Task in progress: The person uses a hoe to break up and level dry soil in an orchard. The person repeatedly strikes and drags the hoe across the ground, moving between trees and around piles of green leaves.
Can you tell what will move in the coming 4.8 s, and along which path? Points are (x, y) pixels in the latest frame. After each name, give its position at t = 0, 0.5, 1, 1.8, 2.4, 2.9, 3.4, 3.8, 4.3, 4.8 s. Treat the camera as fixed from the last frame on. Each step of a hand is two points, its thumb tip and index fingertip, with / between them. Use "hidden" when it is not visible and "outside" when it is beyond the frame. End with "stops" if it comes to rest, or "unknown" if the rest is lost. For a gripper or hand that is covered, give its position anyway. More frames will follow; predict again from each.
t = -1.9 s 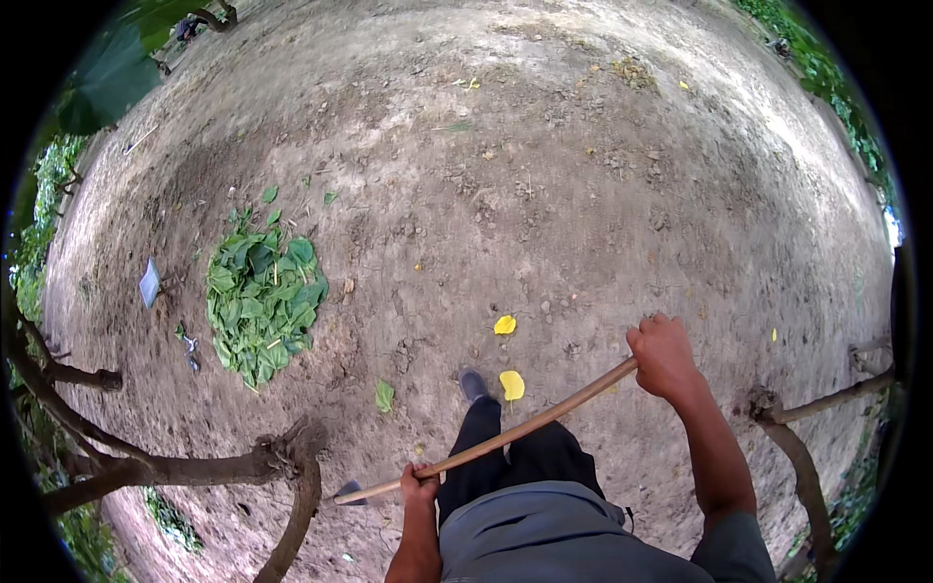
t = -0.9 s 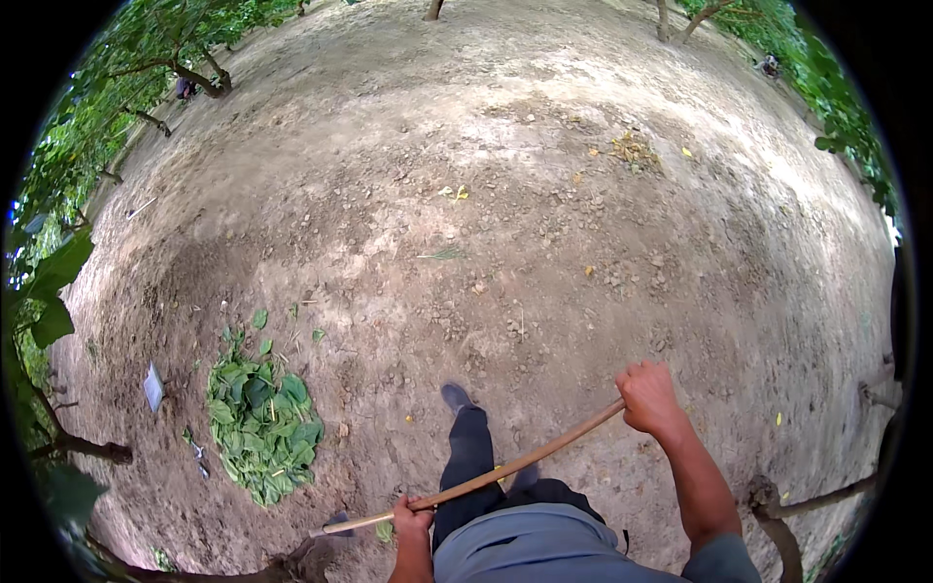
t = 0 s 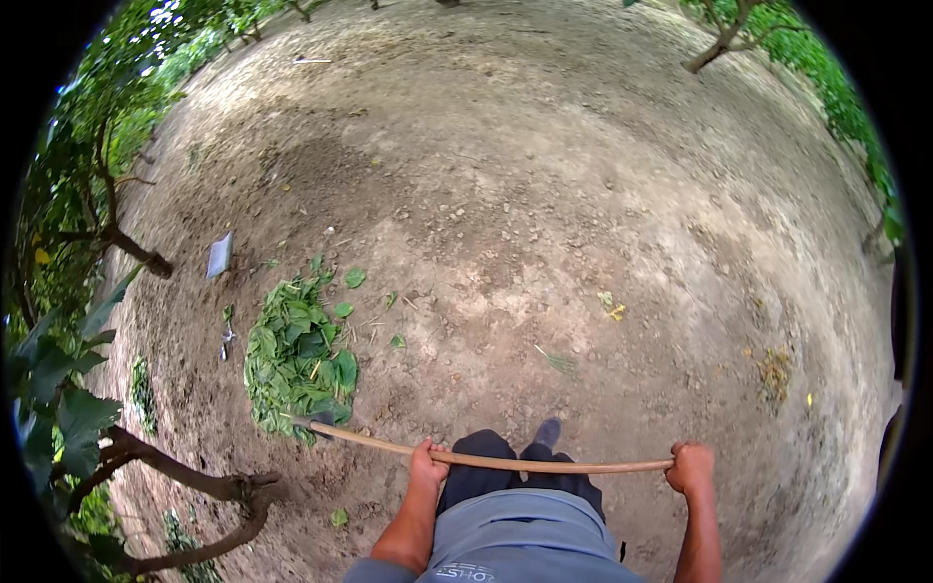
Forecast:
long wooden-handled hoe: (474, 461) (464, 367) (427, 259) (409, 140) (388, 113) (389, 79) (371, 71) (366, 59) (359, 49) (340, 58)
left hand: (428, 437)/(429, 442) (429, 368)/(433, 372) (406, 263)/(408, 265) (385, 182)/(388, 180) (368, 140)/(370, 137) (372, 107)/(374, 105) (358, 95)/(359, 94) (353, 77)/(354, 75) (349, 71)/(350, 68) (335, 68)/(336, 67)
right hand: (675, 464)/(679, 459) (659, 301)/(660, 298) (611, 207)/(618, 203) (508, 67)/(508, 66) (485, 58)/(489, 58) (461, 29)/(461, 27) (436, 24)/(438, 22) (429, 21)/(431, 20) (407, 12)/(407, 11) (393, 16)/(395, 16)

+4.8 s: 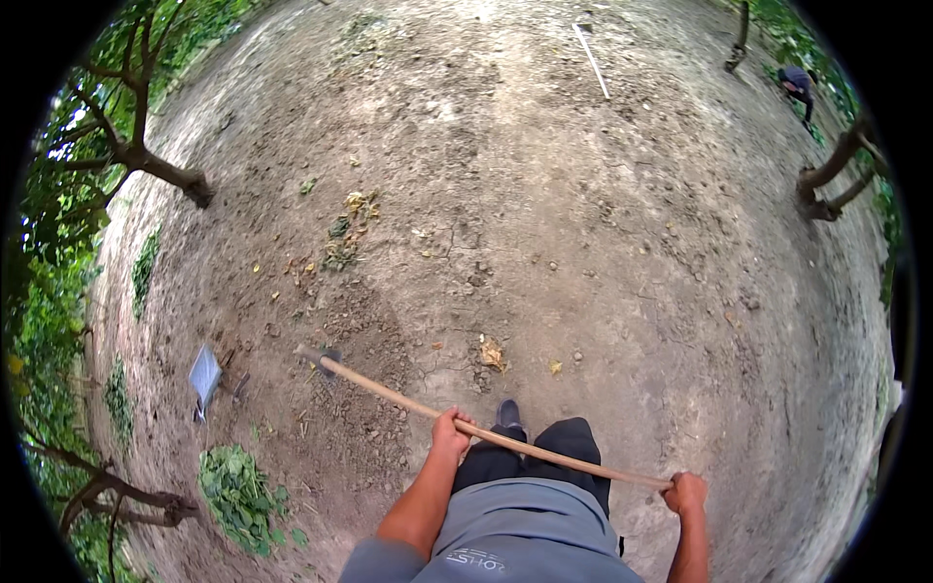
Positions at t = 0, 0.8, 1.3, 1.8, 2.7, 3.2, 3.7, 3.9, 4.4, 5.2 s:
long wooden-handled hoe: (472, 430) (517, 247) (473, 165) (459, 150) (472, 136) (476, 145) (477, 155) (481, 153) (515, 133) (547, 125)
left hand: (454, 406)/(455, 412) (542, 248)/(542, 251) (490, 176)/(492, 177) (484, 162)/(486, 163) (492, 148)/(494, 150) (501, 157)/(502, 159) (507, 161)/(508, 163) (511, 162)/(512, 164) (545, 143)/(542, 146) (579, 145)/(579, 150)
right hand: (665, 492)/(672, 487) (710, 332)/(719, 331) (619, 200)/(625, 199) (550, 158)/(556, 156) (571, 142)/(574, 140) (578, 148)/(584, 145) (594, 156)/(598, 156) (596, 157)/(599, 157) (606, 172)/(612, 172) (598, 164)/(608, 169)

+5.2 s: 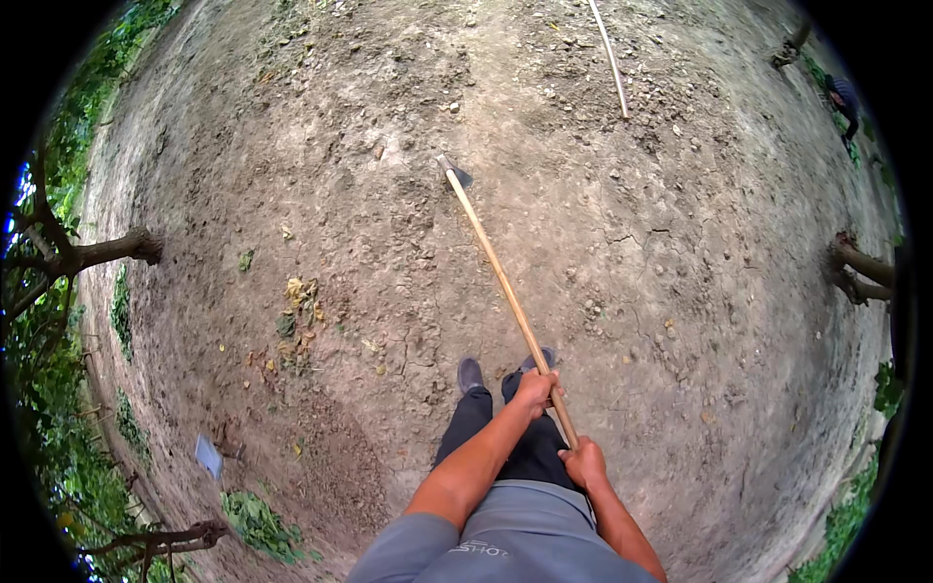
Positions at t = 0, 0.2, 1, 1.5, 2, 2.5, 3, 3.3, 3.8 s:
long wooden-handled hoe: (519, 316) (529, 326) (540, 316) (549, 310) (522, 238) (510, 176) (519, 95) (509, 75) (459, 19)
left hand: (558, 373)/(556, 377) (570, 385)/(567, 389) (581, 375)/(579, 380) (581, 358)/(581, 365) (561, 280)/(562, 287) (552, 208)/(551, 216) (558, 127)/(556, 131) (543, 103)/(541, 107) (479, 37)/(480, 42)
right hand: (563, 454)/(576, 450) (573, 465)/(587, 460) (591, 454)/(604, 451) (608, 451)/(619, 445) (605, 362)/(621, 352) (610, 267)/(621, 272) (630, 142)/(637, 145) (598, 106)/(604, 113) (495, 37)/(510, 42)

